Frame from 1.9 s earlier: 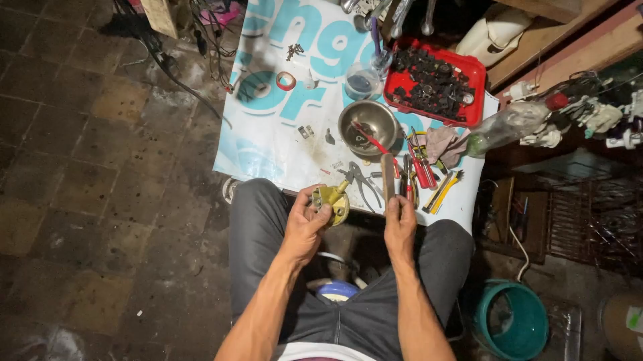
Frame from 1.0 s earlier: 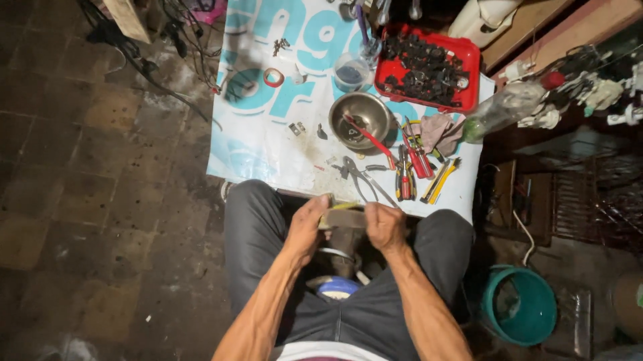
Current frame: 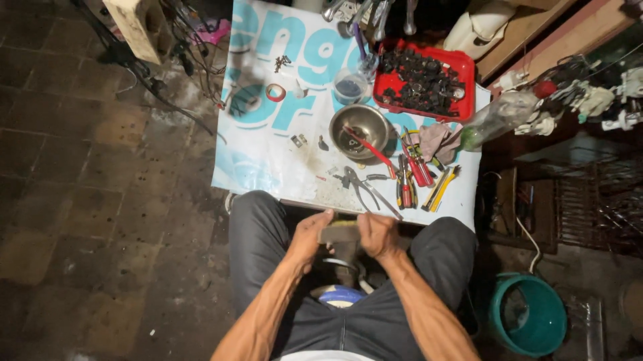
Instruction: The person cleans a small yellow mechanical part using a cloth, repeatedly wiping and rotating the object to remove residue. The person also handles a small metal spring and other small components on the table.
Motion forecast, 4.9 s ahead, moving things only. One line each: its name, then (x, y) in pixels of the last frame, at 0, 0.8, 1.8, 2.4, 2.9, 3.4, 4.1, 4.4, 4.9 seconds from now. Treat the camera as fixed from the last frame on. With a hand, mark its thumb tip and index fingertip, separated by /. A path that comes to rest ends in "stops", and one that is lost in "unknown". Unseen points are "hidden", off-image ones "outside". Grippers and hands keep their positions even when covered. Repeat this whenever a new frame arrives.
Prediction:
yellow gas regulator body: (337, 225) (313, 208) (317, 204) (311, 194) (311, 158) (340, 135) (343, 140) (344, 144) (348, 144)
flat metal file: (346, 234) (375, 206) (374, 190) hidden hidden (438, 152) stops
red toothbrush: (370, 148) (370, 148) (370, 148) (364, 144) (359, 140) (367, 148) (382, 146) stops
left hand: (333, 212)/(337, 219) (300, 192)/(312, 196) (314, 206)/(308, 196) (311, 194)/(307, 185) (316, 160)/(304, 151) (353, 135)/(344, 127) (358, 148)/(339, 131) (356, 154)/(342, 131) (357, 153)/(344, 130)
right hand: (360, 216)/(366, 233) (395, 202)/(387, 214) (384, 201)/(379, 210) (382, 158)/(386, 150) (363, 147)/(364, 155) (376, 156)/(369, 151) (389, 154)/(383, 148) stops

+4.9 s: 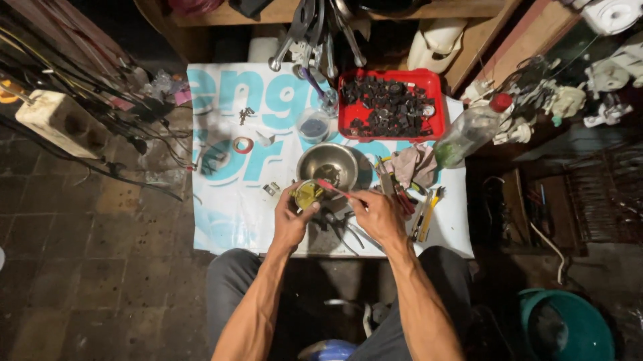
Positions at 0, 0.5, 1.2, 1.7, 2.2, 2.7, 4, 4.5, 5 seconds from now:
yellow gas regulator body: (308, 195) (303, 188) (305, 193) (302, 204) (303, 209) (304, 208) (310, 211) (313, 223) (302, 228)
red toothbrush: (342, 194) (339, 192) (334, 199) (349, 198) (328, 213) (327, 211) (356, 197) (355, 216) (351, 189)
left hand: (318, 204)/(303, 181) (318, 195)/(298, 177) (300, 186)/(299, 188) (312, 213)/(298, 193) (319, 217)/(303, 192) (321, 218)/(306, 195) (315, 226)/(300, 202) (318, 234)/(313, 205) (310, 238)/(289, 222)
right hand: (352, 200)/(347, 196) (351, 200)/(346, 194) (343, 208)/(337, 203) (357, 206)/(353, 201) (335, 218)/(332, 215) (332, 219)/(331, 216) (364, 211)/(360, 208) (363, 217)/(359, 217) (361, 199)/(358, 191)

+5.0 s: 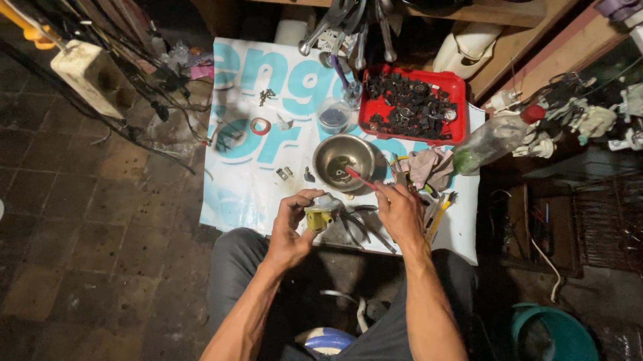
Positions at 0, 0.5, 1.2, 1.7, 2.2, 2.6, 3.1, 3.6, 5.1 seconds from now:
yellow gas regulator body: (321, 214) (313, 225) (299, 255) (298, 261) (295, 256) (293, 255) (296, 257) (301, 275) (296, 340)
flat metal file: (401, 178) (401, 178) (399, 221) stops
red toothbrush: (367, 183) (352, 183) stops
pink cloth rag: (430, 168) (430, 168) (430, 168) (430, 168) (429, 168) (430, 161) (311, 251) (344, 254) (363, 333)
left hand: (327, 224)/(309, 207) (312, 240)/(299, 216) (289, 258)/(295, 242) (279, 252)/(299, 244) (270, 247)/(293, 242) (264, 247)/(295, 240) (292, 260)/(294, 240) (278, 271)/(297, 252) (274, 340)/(311, 311)
right hand: (378, 194)/(375, 185) (360, 191)/(362, 177) (372, 228)/(375, 227) (407, 223)/(410, 219) (420, 176)/(447, 183) (431, 170)/(434, 166) (302, 270)/(313, 265) (341, 268)/(344, 252) (349, 332)/(343, 320)

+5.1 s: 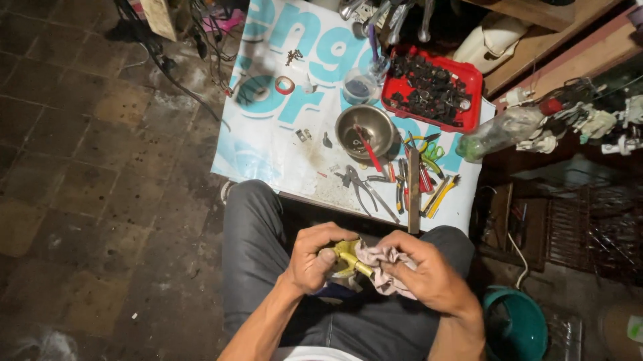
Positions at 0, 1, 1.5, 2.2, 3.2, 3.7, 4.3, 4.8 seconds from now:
yellow gas regulator body: (347, 258) (343, 255) (337, 248) (325, 231) (331, 241) (320, 232) (319, 233) (327, 239)
pink cloth rag: (387, 271) (368, 255) (365, 246) (341, 255) (337, 218) (356, 246) (362, 246) (346, 252)
left hand: (332, 251)/(355, 239) (349, 266)/(339, 253) (346, 259)/(349, 212) (291, 216)/(321, 218) (322, 231)/(319, 213) (290, 194)/(320, 223) (297, 195)/(329, 213) (310, 200)/(335, 226)
right hand: (383, 263)/(378, 253) (370, 267)/(363, 241) (360, 245)/(364, 238) (346, 260)/(334, 250) (342, 219)/(337, 206) (365, 244)/(362, 235) (372, 250)/(361, 240) (344, 248)/(337, 236)

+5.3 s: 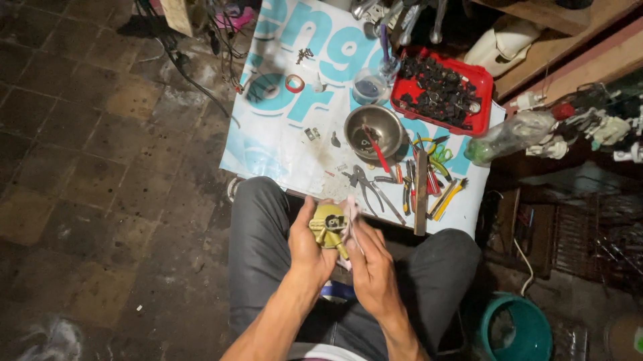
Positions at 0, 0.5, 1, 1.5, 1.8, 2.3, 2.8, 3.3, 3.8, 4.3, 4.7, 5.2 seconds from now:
yellow gas regulator body: (330, 226) (333, 228) (333, 233) (328, 232) (329, 236) (338, 245) (336, 229) (328, 225) (319, 222) (320, 226) (325, 231) (318, 229)
pink cloth rag: (349, 229) (356, 257) (362, 253) (352, 264) (354, 238) (360, 256) (386, 261) (342, 232) (347, 250) (338, 265) (347, 266) (339, 271)
left hand: (309, 198)/(330, 203) (316, 202)/(335, 206) (316, 208)/(333, 209) (311, 206)/(332, 206) (323, 209)/(339, 213) (327, 217)/(336, 222) (315, 207)/(335, 205) (336, 222)/(347, 233) (287, 201)/(307, 205) (306, 232)/(309, 224) (310, 239)/(314, 232) (300, 235)/(305, 226)
right hand: (352, 243)/(345, 219) (361, 249)/(346, 237) (361, 242)/(359, 238) (349, 242)/(354, 234) (349, 238)/(347, 229) (364, 237)/(358, 232) (404, 244)/(409, 234) (354, 227)/(347, 224) (363, 248)/(351, 235) (337, 252)/(333, 241) (345, 253)/(342, 247) (339, 260)/(329, 246)

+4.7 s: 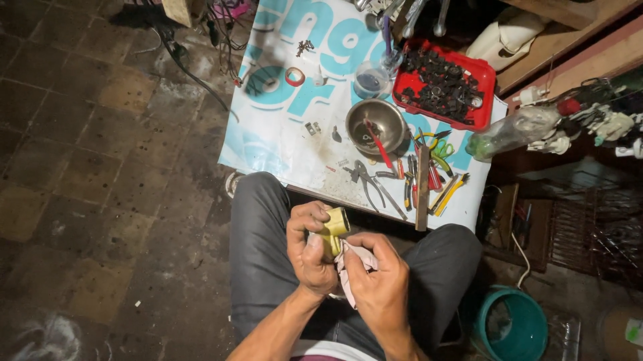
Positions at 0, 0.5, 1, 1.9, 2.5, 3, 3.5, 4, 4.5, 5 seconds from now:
yellow gas regulator body: (333, 230) (325, 227) (335, 235) (322, 226) (310, 220) (327, 233) (317, 230) (333, 246) (321, 229) (328, 235)
pink cloth rag: (354, 265) (345, 269) (354, 283) (370, 251) (369, 236) (370, 253) (366, 249) (368, 253) (377, 246) (366, 253)
left hand: (317, 238)/(321, 230) (307, 233)/(311, 224) (315, 241)/(321, 233) (301, 206)/(313, 208) (287, 224)/(294, 213) (312, 246)/(316, 238) (292, 229)/(302, 222) (319, 262)/(324, 254) (297, 228)/(305, 220) (302, 237)/(304, 208)
right hand: (352, 251)/(349, 245) (346, 258)/(335, 244) (351, 256)/(349, 249) (395, 238)/(404, 226) (398, 249)/(394, 230) (383, 267)/(374, 260) (385, 254)/(379, 239) (353, 253)/(352, 256) (385, 234)/(378, 215) (361, 234)/(364, 225)

